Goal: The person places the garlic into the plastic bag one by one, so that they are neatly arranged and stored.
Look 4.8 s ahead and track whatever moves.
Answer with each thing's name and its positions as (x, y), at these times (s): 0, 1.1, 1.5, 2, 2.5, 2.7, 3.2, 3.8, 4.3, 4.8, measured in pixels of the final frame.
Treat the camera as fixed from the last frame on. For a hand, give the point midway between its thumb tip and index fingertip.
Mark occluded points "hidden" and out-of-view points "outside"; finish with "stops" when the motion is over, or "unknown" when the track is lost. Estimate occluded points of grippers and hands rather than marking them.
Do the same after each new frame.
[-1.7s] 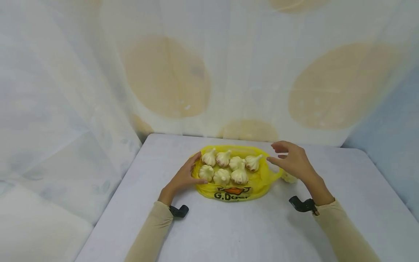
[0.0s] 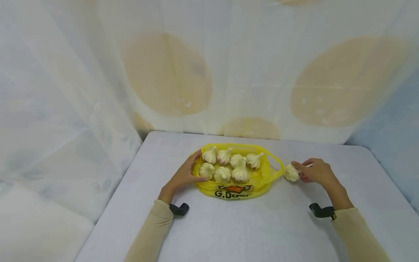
white garlic bulb: (292, 172) (292, 173) (291, 174) (292, 173) (295, 171) (297, 166) (298, 155) (285, 155) (273, 157) (264, 162)
right hand: (299, 166) (293, 170) (291, 170) (291, 170) (293, 168) (293, 164) (294, 154) (283, 154) (271, 156) (262, 160)

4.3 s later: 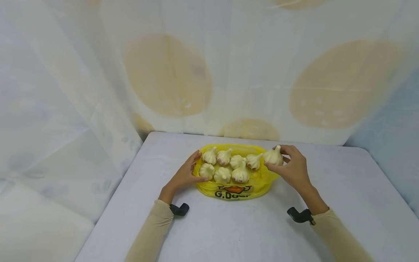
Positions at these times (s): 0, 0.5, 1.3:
white garlic bulb: (273, 157) (264, 162) hidden
right hand: (271, 156) (262, 161) unknown

